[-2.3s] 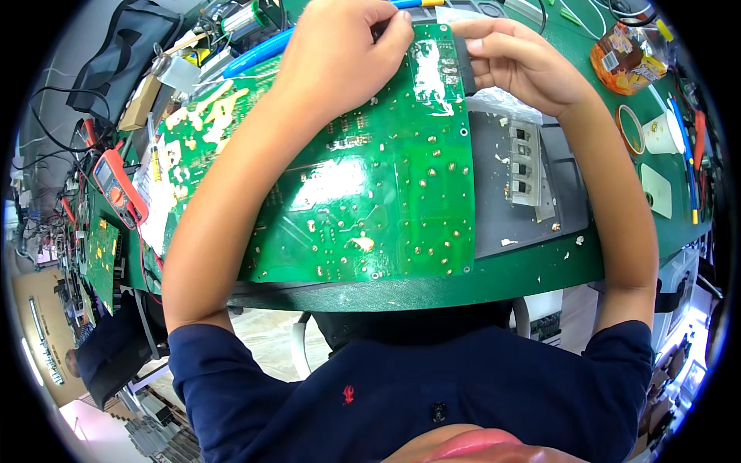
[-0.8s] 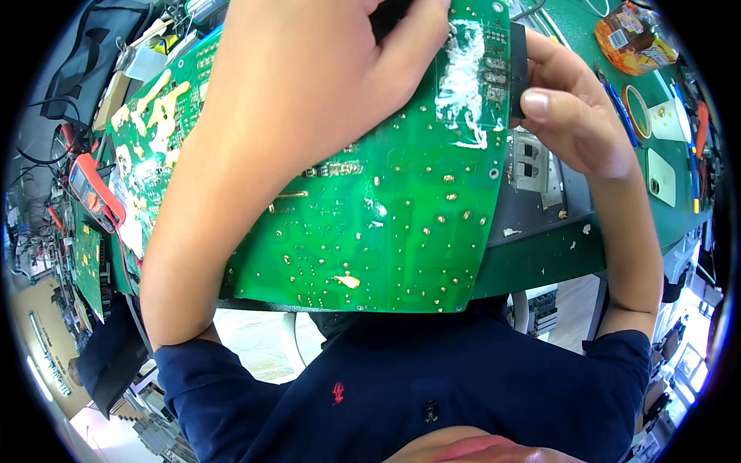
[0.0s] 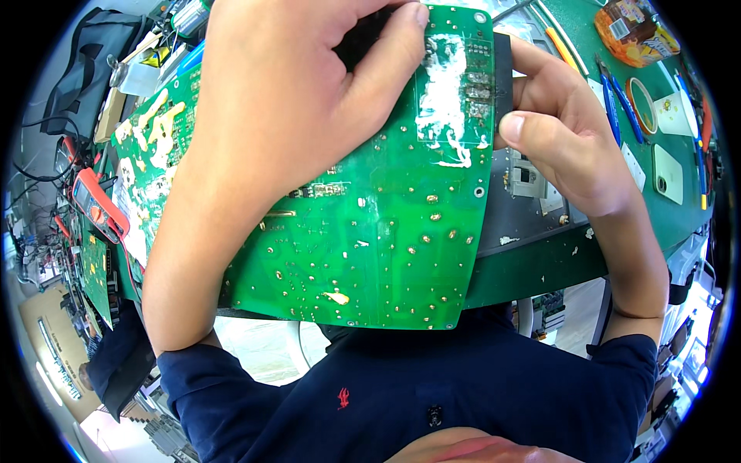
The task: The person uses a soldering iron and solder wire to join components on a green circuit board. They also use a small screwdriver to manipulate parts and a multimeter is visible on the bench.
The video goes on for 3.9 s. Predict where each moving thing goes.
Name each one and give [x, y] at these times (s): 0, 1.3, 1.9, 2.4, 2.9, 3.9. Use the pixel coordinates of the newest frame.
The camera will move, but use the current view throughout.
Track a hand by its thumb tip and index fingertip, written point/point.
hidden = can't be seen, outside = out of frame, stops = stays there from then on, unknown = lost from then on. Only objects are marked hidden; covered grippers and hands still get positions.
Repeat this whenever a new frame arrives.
large green circuit board: [310, 168] [311, 169] [317, 171] [326, 174] stops
small orange-handled screwdriver: [559, 46] [559, 46] [560, 34] [579, 38] [553, 24] [535, 76]
left hand: [418, 11]/[419, 3] [402, 35]/[394, 25] [406, 43]/[397, 37] [411, 43]/[404, 44] [418, 44]/[407, 52] [419, 45]/[408, 53]
right hand: [510, 123]/[451, 45] [564, 17]/[566, 16] [565, 43]/[579, 55] [592, 50]/[596, 42] [580, 75]/[568, 47] [551, 89]/[551, 77]

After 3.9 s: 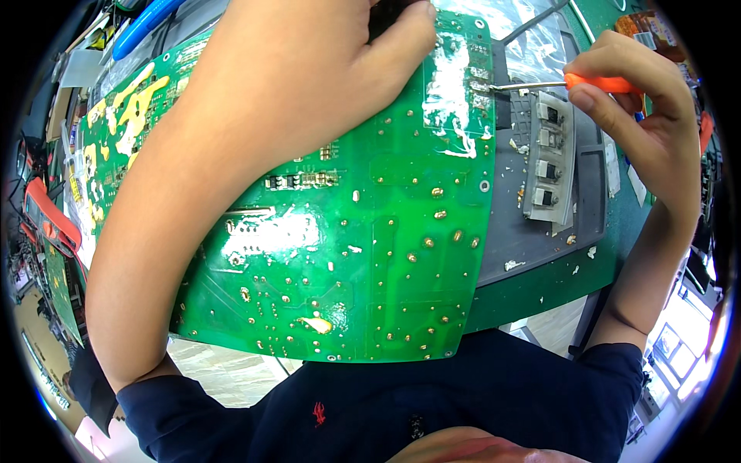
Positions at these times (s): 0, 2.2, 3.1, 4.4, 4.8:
large green circuit board: [292, 185] [295, 185] [289, 187] [279, 179] [264, 174]
small orange-handled screwdriver: [582, 83] [565, 18] [542, 19] [577, 12] [573, 11]
left hand: [444, 10]/[421, 19] [429, 17]/[412, 14] [416, 22]/[404, 14] [399, 24]/[384, 19] [419, 28]/[380, 21]
right hand: [582, 95]/[584, 80] [567, 31]/[557, 10] [567, 39]/[550, 16] [566, 26]/outside [570, 30]/outside

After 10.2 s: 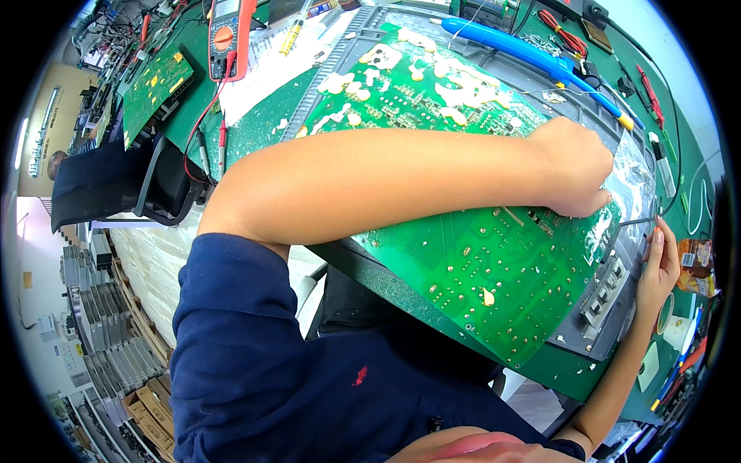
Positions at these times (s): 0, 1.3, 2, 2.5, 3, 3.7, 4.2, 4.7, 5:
strip of copper solder wick: hidden hidden hidden hidden [199, 49] [446, 90] [638, 228] [638, 227] [624, 234]
left hand: [599, 204]/[579, 182] [178, 49]/[191, 50] [240, 17]/[250, 21] [229, 18]/[242, 20] [192, 55]/[193, 54] [381, 65]/[412, 57] [609, 218]/[624, 212] [608, 222]/[619, 210] [597, 235]/[600, 224]
right hand: [659, 234]/[656, 219] [650, 224]/[654, 212] [650, 227]/[653, 216] [650, 228]/[653, 218] [647, 221]/[650, 211] [653, 228]/[659, 215] [656, 256]/[667, 232] [655, 248]/[658, 234] [644, 247]/[656, 226]

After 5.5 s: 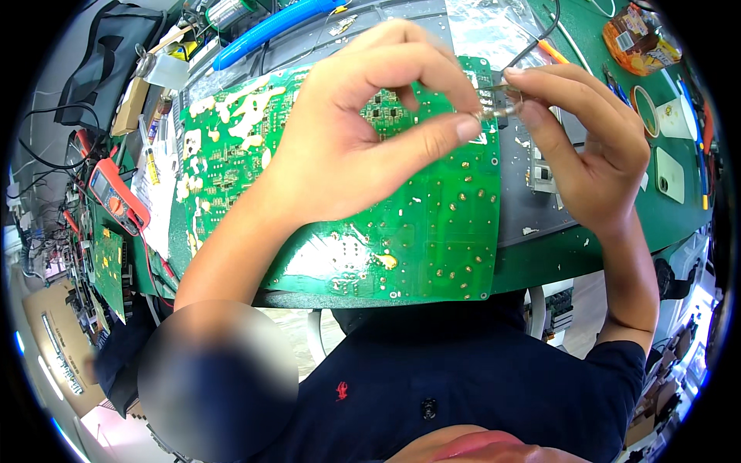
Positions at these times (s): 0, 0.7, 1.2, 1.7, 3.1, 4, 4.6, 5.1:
strip of copper solder wick: [498, 110] [488, 119] [477, 93] [458, 44] [443, 21] [436, 17] [459, 54] [475, 77]
left hand: [458, 130]/[465, 108] [451, 123]/[461, 96] [437, 85]/[442, 62] [424, 61]/[431, 31] [419, 46]/[435, 23] [426, 49]/[442, 21] [418, 49]/[431, 24] [450, 66]/[467, 48]
right hand: [529, 108]/[510, 75] [521, 118]/[490, 69] [527, 93]/[516, 71] [528, 23]/[517, 18] outside unknown

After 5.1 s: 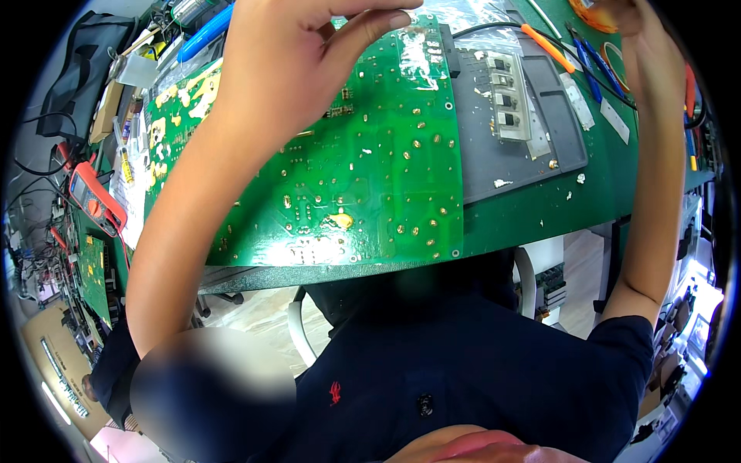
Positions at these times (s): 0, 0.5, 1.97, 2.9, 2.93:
strip of copper solder wick: [417, 23] [432, 44] [452, 46] [436, 24] [436, 25]
dark soldering iron with cord: hidden [637, 13] [578, 9] [573, 9] [570, 8]
left hand: [389, 16]/outside [403, 26]/[427, 9] [399, 65]/[448, 31] [405, 46]/[412, 16] [405, 44]/[413, 15]

